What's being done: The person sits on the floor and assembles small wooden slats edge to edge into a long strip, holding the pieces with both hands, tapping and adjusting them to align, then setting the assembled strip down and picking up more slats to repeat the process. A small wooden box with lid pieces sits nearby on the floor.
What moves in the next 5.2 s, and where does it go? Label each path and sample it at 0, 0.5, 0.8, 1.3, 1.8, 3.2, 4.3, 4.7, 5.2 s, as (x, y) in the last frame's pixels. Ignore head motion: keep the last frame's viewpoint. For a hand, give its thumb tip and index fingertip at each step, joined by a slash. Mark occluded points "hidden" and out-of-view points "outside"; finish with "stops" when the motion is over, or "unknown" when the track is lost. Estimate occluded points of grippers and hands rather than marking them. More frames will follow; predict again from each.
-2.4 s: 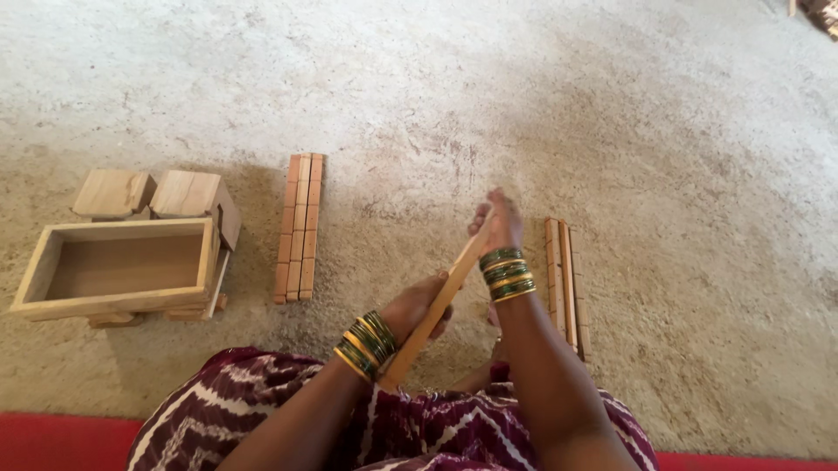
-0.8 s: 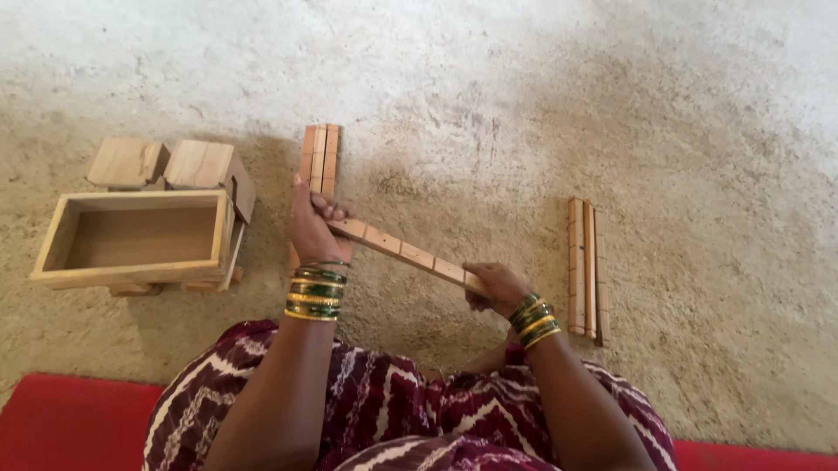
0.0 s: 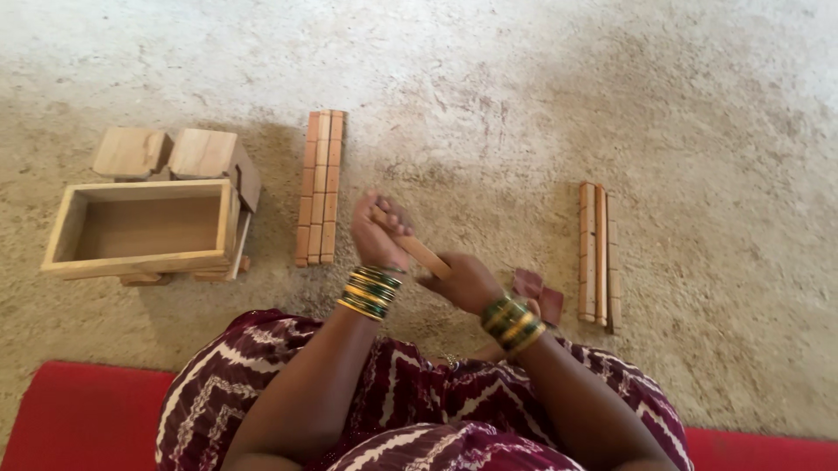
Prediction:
light grooved wooden slat: (426, 256) (425, 258) (393, 231) (393, 247) (411, 233) (578, 245) stops
left hand: (372, 193)/(381, 210) (365, 169)/(377, 189) (410, 211)/(412, 232) (404, 214)/(406, 234) (427, 226)/(378, 197) (441, 238)/(443, 229) (411, 255)/(418, 244) (413, 356)/(422, 331) (502, 391)/(486, 379)
right hand: (420, 280)/(433, 277) (438, 314)/(456, 320) (435, 289)/(443, 280) (428, 304)/(439, 290) (436, 309)/(444, 266) (566, 266)/(587, 253) (458, 316)/(451, 309) (466, 309)/(451, 305) (546, 368)/(528, 360)

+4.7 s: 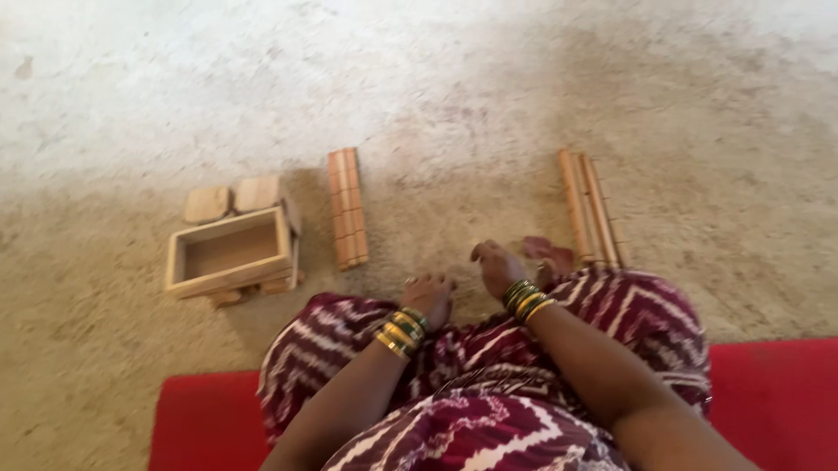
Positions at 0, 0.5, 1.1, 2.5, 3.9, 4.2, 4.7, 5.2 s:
reddish grooved wooden slat: (337, 211) (337, 211) (337, 211) (337, 211) (466, 250) (505, 252) (501, 245) (509, 249)
left hand: (451, 302)/(454, 284) (533, 322)/(519, 319) (517, 327)/(509, 315) (372, 245)/(334, 231) (480, 310)/(479, 287) (503, 326)/(488, 295) (489, 275)/(496, 295) (491, 297)/(482, 297)
right hand: (483, 254)/(472, 255) (554, 276)/(538, 273) (561, 266)/(545, 272) (489, 266)/(479, 262) (499, 253)/(484, 240) (534, 223)/(513, 233) (513, 205)/(515, 215) (531, 192)/(533, 207)

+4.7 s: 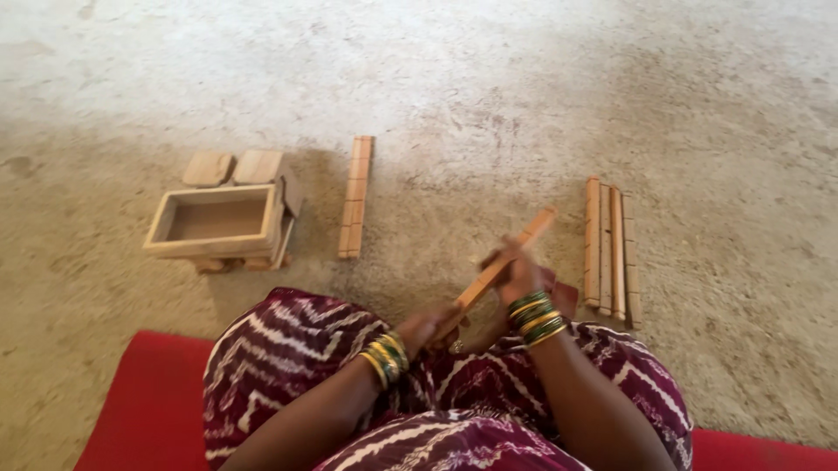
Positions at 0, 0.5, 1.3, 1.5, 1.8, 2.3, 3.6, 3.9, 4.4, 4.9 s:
reddish grooved wooden slat: (495, 271) (504, 276) (504, 275) (505, 277) (503, 280) (508, 276) (502, 262) (485, 268) (443, 265) (463, 276)
left hand: (462, 304)/(468, 327) (462, 328)/(454, 325) (462, 327)/(446, 339) (439, 308)/(439, 296) (457, 339)/(457, 339) (460, 317)/(443, 313) (443, 285)/(429, 264) (399, 265)/(401, 257) (359, 247)/(371, 253) (403, 268)/(426, 260)
right hand: (505, 234)/(506, 245) (530, 223)/(529, 240) (564, 213)/(559, 220) (573, 224)/(574, 232) (554, 215)/(544, 216) (575, 216)/(557, 226) (497, 240)/(491, 259) (601, 212)/(591, 229) (516, 236)/(522, 252) (537, 230)/(542, 250)

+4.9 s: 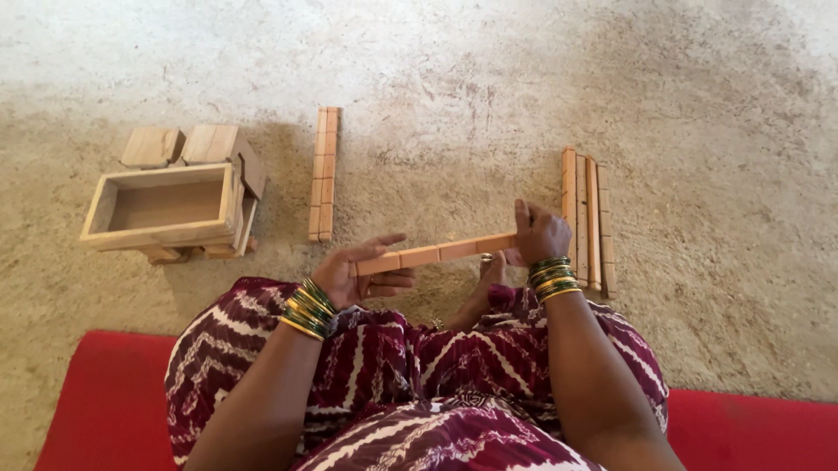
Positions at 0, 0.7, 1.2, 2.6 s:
reddish grooved wooden slat: (443, 253) (447, 246) (446, 250) (369, 238)
left hand: (381, 248)/(404, 238) (392, 256)/(386, 215) (398, 270)/(390, 214) (247, 200)/(273, 215)
right hand: (518, 202)/(523, 224) (454, 244)/(451, 236) (430, 256)/(430, 251) (448, 256)/(441, 250)

